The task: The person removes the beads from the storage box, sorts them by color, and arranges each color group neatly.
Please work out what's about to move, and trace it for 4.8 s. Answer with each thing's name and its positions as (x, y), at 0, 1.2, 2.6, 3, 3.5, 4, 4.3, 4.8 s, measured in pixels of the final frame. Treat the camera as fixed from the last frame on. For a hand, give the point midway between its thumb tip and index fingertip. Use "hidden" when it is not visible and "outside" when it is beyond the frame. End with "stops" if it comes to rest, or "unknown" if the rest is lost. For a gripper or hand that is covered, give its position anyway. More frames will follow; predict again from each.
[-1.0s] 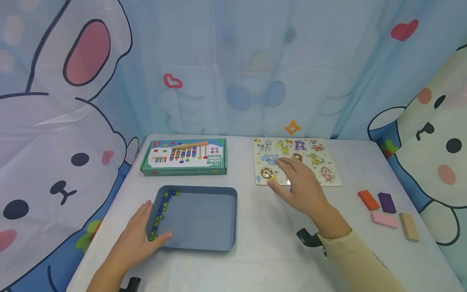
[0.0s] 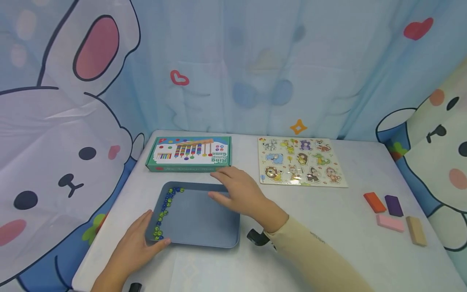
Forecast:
green glass bead: hidden hidden (174, 200) (196, 189) (239, 181) (262, 193) (266, 197) (267, 199)
right hand: (216, 184) (173, 208) (182, 203) (203, 191) (246, 184) (269, 194) (274, 198) (274, 201)

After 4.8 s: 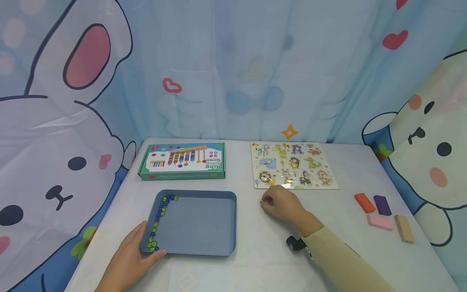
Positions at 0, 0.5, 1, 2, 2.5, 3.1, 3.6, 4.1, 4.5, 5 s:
right hand: (269, 204) (270, 196) (253, 186) (185, 204) (167, 233) (167, 245) (167, 242) (164, 243) (165, 243) (176, 218)

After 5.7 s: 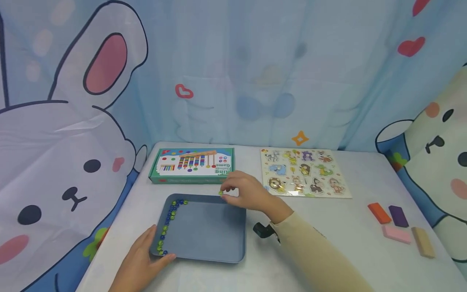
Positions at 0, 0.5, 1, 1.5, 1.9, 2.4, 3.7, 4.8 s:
green glass bead: (220, 193) (257, 191) (276, 204) (278, 209) stops
right hand: (228, 195) (263, 194) (284, 205) (285, 211) (285, 212) (288, 201) (191, 221) (174, 253)

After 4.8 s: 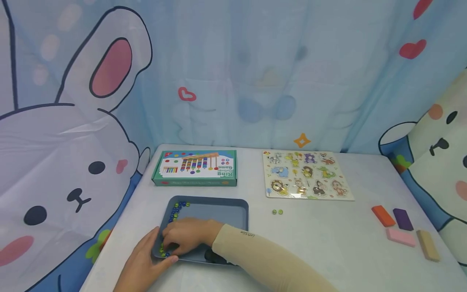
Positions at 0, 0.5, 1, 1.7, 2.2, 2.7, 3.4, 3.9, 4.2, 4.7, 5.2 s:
blue glass bead: hidden hidden hidden (195, 210) (226, 202) (259, 209) (276, 228) (278, 231) stops
right hand: (176, 254) (175, 254) (178, 254) (201, 213) (233, 203) (266, 211) (283, 230) (284, 234) (284, 234) (286, 219) (249, 207)

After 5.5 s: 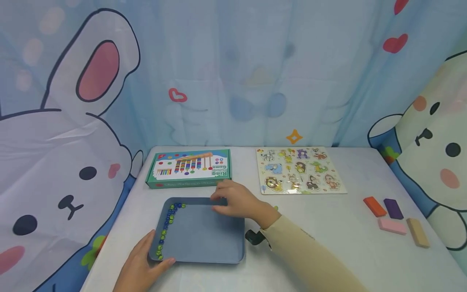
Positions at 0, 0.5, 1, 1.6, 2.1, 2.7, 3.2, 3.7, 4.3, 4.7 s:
green glass bead: hidden hidden hidden hidden hidden (180, 213) (205, 202) (247, 191) (279, 199) (282, 208)
right hand: (218, 206) (184, 219) (171, 233) (170, 235) (174, 232) (186, 215) (211, 203) (253, 193) (285, 202) (288, 209)

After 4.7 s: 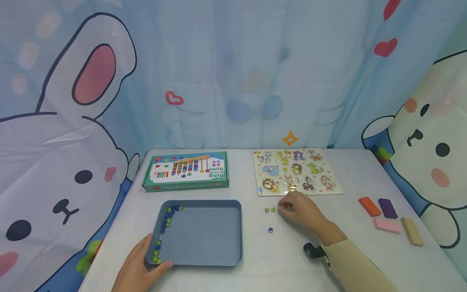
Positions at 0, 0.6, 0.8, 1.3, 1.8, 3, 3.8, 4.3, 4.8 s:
green glass bead: hidden hidden hidden hidden hidden hidden hidden (170, 216) (197, 206)
right hand: (285, 210) (284, 211) (285, 208) (278, 198) (236, 192) (173, 224) (175, 227) (177, 218) (203, 207)

